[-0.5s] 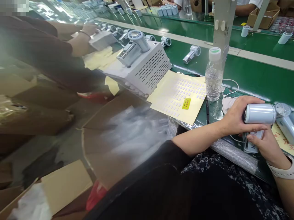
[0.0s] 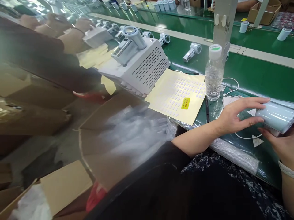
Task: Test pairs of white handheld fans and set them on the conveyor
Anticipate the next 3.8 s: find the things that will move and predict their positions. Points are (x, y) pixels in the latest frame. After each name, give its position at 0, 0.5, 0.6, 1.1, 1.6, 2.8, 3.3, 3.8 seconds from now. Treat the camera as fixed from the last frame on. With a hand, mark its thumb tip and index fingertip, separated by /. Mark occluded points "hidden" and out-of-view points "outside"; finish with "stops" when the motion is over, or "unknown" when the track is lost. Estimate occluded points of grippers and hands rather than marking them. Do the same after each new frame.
white handheld fan: (277, 118) (270, 122) (269, 122) (260, 121) (260, 123) (261, 121) (260, 120) (276, 117)
white handheld fan: (285, 105) (282, 107) (283, 107) (280, 110) (277, 111) (280, 110) (279, 110) (283, 102)
left hand: (261, 127)/(264, 109) (258, 118)/(261, 112) (256, 118)/(259, 114) (252, 113)/(248, 112) (249, 105)/(240, 106) (252, 116)/(247, 112) (251, 108)/(242, 112) (242, 99)/(238, 98)
right hand: (251, 133)/outside (263, 126)/outside (264, 125)/outside (265, 125)/(292, 110) (256, 128)/(291, 111) (262, 125)/outside (259, 126)/outside (258, 130)/outside

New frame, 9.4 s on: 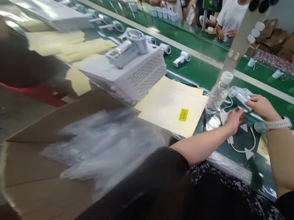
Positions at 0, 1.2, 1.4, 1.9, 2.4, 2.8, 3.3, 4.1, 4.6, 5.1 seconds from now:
white handheld fan: hidden (237, 106) (236, 106) (238, 108) (238, 109) (234, 107) (277, 118) (273, 120) (271, 121) (270, 121)
white handheld fan: hidden (247, 106) (248, 106) (248, 106) (250, 106) (246, 105) (246, 110) (253, 114) (248, 112) (251, 117)
white charging cable: (241, 152) (227, 153) (227, 154) (234, 159) (233, 154) (239, 157) (240, 152) stops
left hand: (243, 111)/(248, 112) (229, 94)/(240, 112) (230, 92)/(240, 110) (232, 95)/(240, 113) (229, 94)/(237, 114) (227, 92)/(240, 106) (249, 110)/(243, 114) (261, 134)/(251, 120) (257, 122)/(247, 118) (262, 129)/(249, 122)

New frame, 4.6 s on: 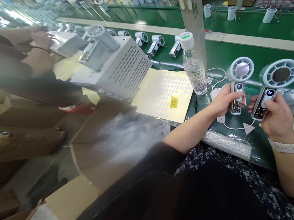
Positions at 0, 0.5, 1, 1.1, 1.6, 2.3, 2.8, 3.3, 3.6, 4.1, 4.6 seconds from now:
white handheld fan: (272, 87) (271, 86) (271, 86) (271, 87) (273, 90) (272, 92) (272, 95) (274, 94) (274, 95) (272, 96) (267, 100)
white handheld fan: (239, 82) (245, 87) (243, 86) (243, 85) (246, 88) (248, 87) (238, 87) (242, 87) (244, 90) (248, 92) (245, 93)
left hand: (249, 92)/(242, 90) (256, 99)/(246, 94) (256, 96)/(242, 92) (256, 94)/(243, 92) (243, 88)/(240, 89) (250, 103)/(246, 88) (237, 85)/(240, 84) (243, 90)/(240, 82) (246, 93)/(241, 87) (251, 93)/(238, 89) (247, 89)/(236, 92)
right hand: (259, 99)/(261, 98) (259, 98)/(260, 97) (263, 99)/(262, 96) (263, 100)/(260, 96) outside/(260, 95) (282, 90)/(264, 90) (279, 93)/(265, 96) (284, 94)/(277, 98) (282, 94)/(271, 90) (271, 100)/(268, 89) (267, 98)/(258, 94)

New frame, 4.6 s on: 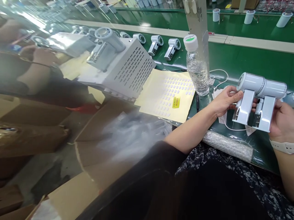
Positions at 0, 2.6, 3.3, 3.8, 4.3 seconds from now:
white handheld fan: (269, 101) outside (259, 101) hidden hidden
white handheld fan: (248, 95) (223, 87) (233, 103) (240, 104) (261, 94)
left hand: (249, 90)/(238, 94) (230, 101)/(215, 72) (237, 114)/(229, 86) (235, 102)/(237, 83) (239, 90)/(234, 83)
right hand: (269, 99)/(260, 96) (279, 117)/outside (254, 103)/(268, 84) (233, 112)/(241, 89) (250, 102)/(267, 84)

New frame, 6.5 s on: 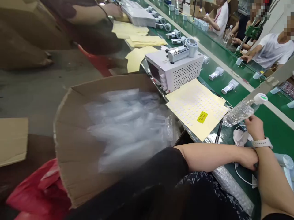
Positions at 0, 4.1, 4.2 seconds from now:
right hand: (242, 114)/(246, 119) (278, 156)/(265, 145) (276, 151)/(269, 152)

